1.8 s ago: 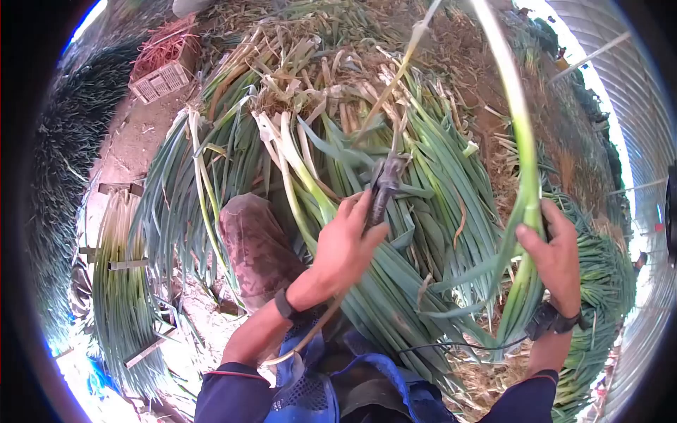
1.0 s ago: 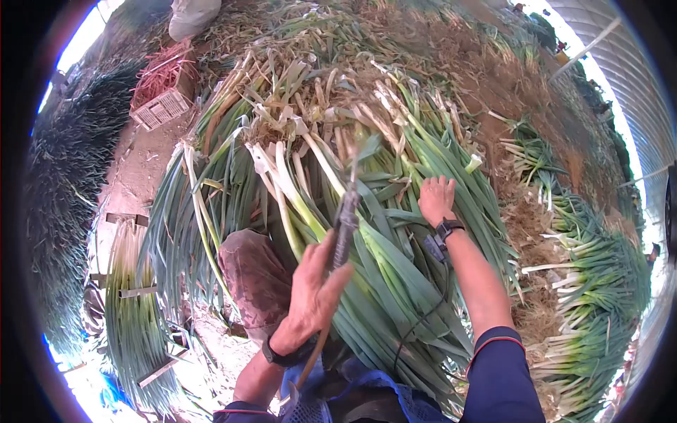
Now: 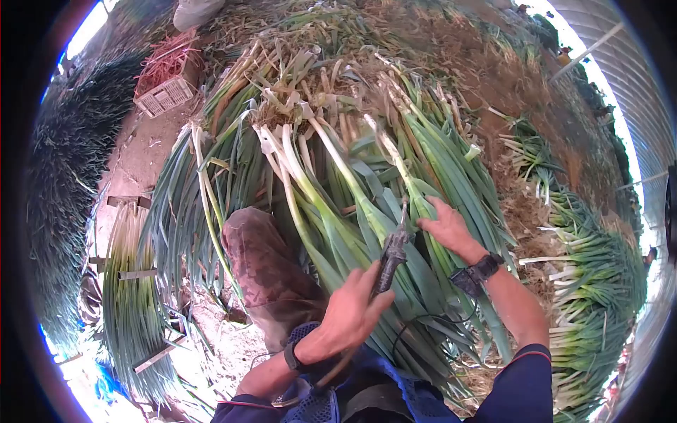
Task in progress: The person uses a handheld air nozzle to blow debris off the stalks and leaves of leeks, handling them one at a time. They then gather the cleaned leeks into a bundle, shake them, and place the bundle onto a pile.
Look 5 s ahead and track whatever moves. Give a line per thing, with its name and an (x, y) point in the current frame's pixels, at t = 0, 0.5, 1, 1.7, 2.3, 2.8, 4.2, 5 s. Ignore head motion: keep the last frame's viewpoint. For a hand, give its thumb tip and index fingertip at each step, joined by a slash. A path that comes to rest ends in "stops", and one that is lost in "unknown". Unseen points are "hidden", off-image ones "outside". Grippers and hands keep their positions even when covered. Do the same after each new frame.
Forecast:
handheld air nozzle with hose: (394, 254) (388, 200) (381, 206) (372, 174) (371, 181) (306, 128) (378, 176) (396, 213)
single leek: (423, 206) (426, 217) (424, 227) (422, 242) (452, 197) (363, 207) (372, 200) (372, 200)
single leek: hidden hidden hidden hidden hidden hidden (414, 190) (431, 201)
left hand: (390, 295)/(375, 261) (393, 221)/(380, 215) (384, 242)/(369, 217) (376, 194)/(364, 191) (376, 208)/(361, 194) (310, 162)/(296, 143) (375, 205)/(370, 192) (390, 244)/(384, 221)
right hand: (418, 220)/(429, 195) (422, 228)/(429, 201) (419, 238)/(428, 212) (424, 267)/(431, 238) (445, 223)/(452, 195) (360, 248)/(360, 218) (425, 227)/(430, 209) (450, 203)/(440, 211)

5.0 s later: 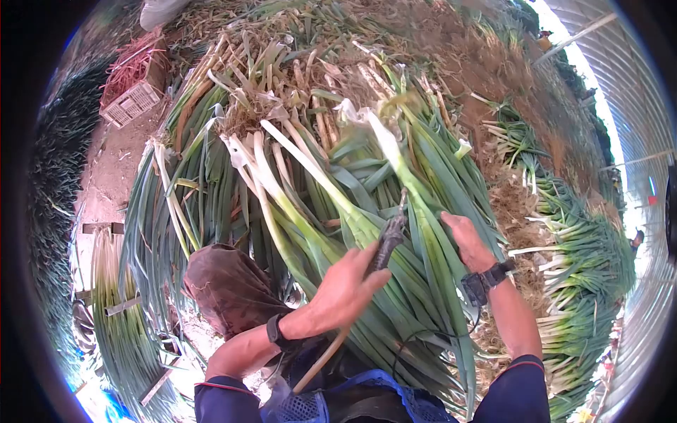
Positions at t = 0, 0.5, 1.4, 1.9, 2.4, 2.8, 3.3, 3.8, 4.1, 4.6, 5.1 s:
handheld air nozzle with hose: (389, 238) (370, 189) (376, 184) (283, 142) (290, 144) (322, 151) (357, 180) (335, 181) (353, 223) (380, 275) (364, 180)
single leek: (425, 215) (415, 203) (430, 249) (435, 169) (308, 214) stops
single leek: hidden hidden hidden hidden (435, 151) (426, 148) (458, 150) (571, 110) (469, 194) (418, 246) (419, 257)
left hand: (386, 276)/(376, 245) (368, 212)/(361, 190) (371, 212)/(361, 189) (288, 179)/(275, 158) (292, 178)/(285, 160) (329, 182)/(317, 160) (357, 221)/(340, 184) (332, 218)/(318, 185) (350, 282)/(333, 239) (387, 332)/(367, 295) (378, 207)/(368, 203)
right hand: (443, 212)/(432, 219) (402, 218)/(420, 188) (430, 272)/(437, 250) (414, 194)/(431, 164) (434, 149)/(433, 148) (419, 164)/(424, 158) (462, 164)/(468, 155) (573, 124)/(581, 109) (466, 223)/(465, 200) (416, 268)/(420, 249) (419, 286)/(423, 269)

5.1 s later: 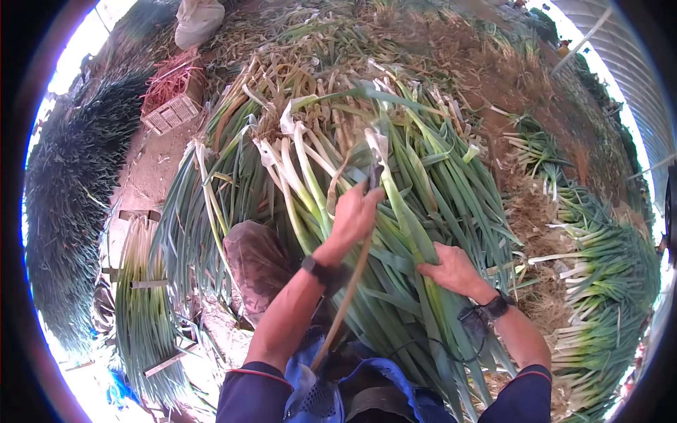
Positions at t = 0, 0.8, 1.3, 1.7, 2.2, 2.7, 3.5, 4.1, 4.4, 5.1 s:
handheld air nozzle with hose: (374, 178) (370, 258) (379, 271) (379, 225) (398, 193) (257, 156) (250, 180) stops
single leek: (419, 241) (421, 235) (433, 228) (443, 262) (444, 272) (484, 156) hidden hidden hidden hidden
bundle of cleaned leeks: (354, 254) (354, 254) (354, 254) (354, 254) (354, 254) (354, 254) (338, 233) (332, 227) (352, 205) (324, 221)
left hand: (378, 192)/(372, 192) (357, 299)/(350, 269) (359, 319)/(351, 283) (365, 266)/(358, 245) (394, 216)/(380, 214) (261, 180)/(238, 167) (296, 203)/(304, 211) (304, 196)/(312, 199) (302, 194)/(317, 182) (303, 204)/(307, 200)
right hand: (418, 268)/(424, 254) (414, 237)/(423, 224) (425, 227)/(433, 218) (440, 272)/(442, 254) (440, 284)/(438, 258) (478, 155)/(476, 123) (330, 204)/(359, 191) (309, 192)/(317, 193) (357, 171)/(356, 181) (307, 187)/(315, 202)

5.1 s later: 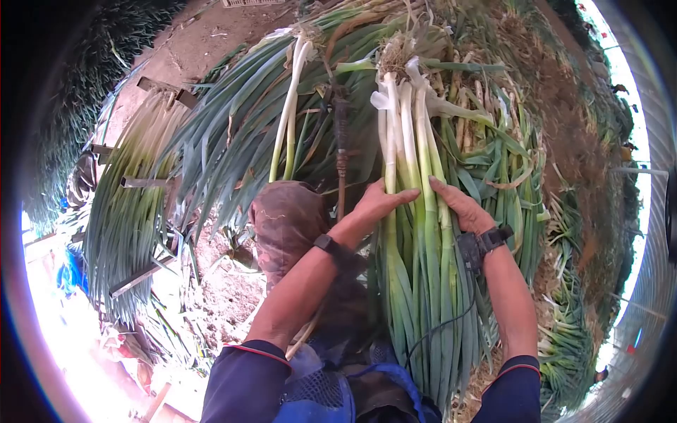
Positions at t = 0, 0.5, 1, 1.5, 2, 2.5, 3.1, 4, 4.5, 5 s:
bundle of cleaned leeks: (421, 217) (461, 215) (591, 308) (582, 373) (436, 369) (437, 378) (426, 379) (425, 364) (454, 368) hidden
clump of peeled leek skins and leaves: hidden hidden (596, 119) (608, 227) (482, 249) (477, 295) (469, 338) (484, 176) (434, 291) hidden
left hand: (415, 191)/(409, 182) (465, 225)/(453, 185) (558, 376)/(591, 313) outside/(586, 373) outside/(412, 409) (468, 335)/(527, 280) (502, 321)/(471, 336) (482, 97)/(489, 92) (385, 308)/(389, 301) unknown
right hand: (432, 178)/(418, 189) (490, 196)/(466, 197) (599, 331)/(591, 306) (582, 391)/(577, 360) (474, 408)/(452, 386) outside/(423, 416) (433, 412)/(397, 398) (419, 401)/(385, 379) (395, 387)/(363, 352) unknown

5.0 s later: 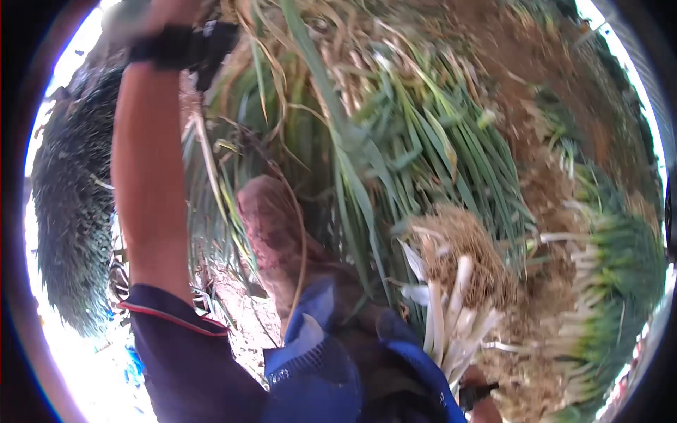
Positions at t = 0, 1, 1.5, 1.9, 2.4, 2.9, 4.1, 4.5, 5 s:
bundle of cleaned leeks: hidden hidden hidden hidden (416, 338) (397, 348) (434, 334) (426, 344) (428, 353)
loose leek leaf strip: hidden hidden hidden hidden (298, 264) (292, 253) (260, 188) outside hidden

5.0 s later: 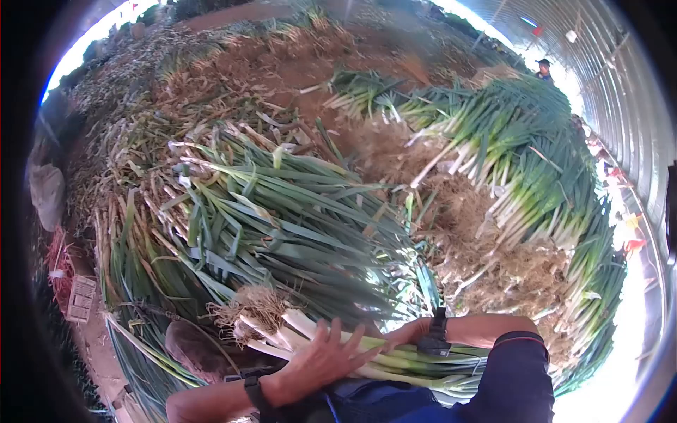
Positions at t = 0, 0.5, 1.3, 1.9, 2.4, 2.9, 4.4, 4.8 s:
bundle of cleaned leeks: (370, 357) (267, 356) (278, 328) (291, 326) (289, 317) (278, 313) (368, 234) (371, 233)
left hand: (350, 358)/(381, 345) (234, 376)/(245, 351) (224, 368)/(222, 327) (224, 372)/(222, 334) (222, 364)/(224, 320) (218, 357)/(220, 317) (333, 318)/(316, 250) (344, 321)/(320, 251)
right hand: (392, 345)/(379, 349) (262, 353)/(278, 355) (366, 276)/(336, 277) (443, 306)/(423, 301) (432, 361)/(428, 348) (280, 358)/(271, 362) (418, 260)/(365, 243) (393, 230)/(356, 214)

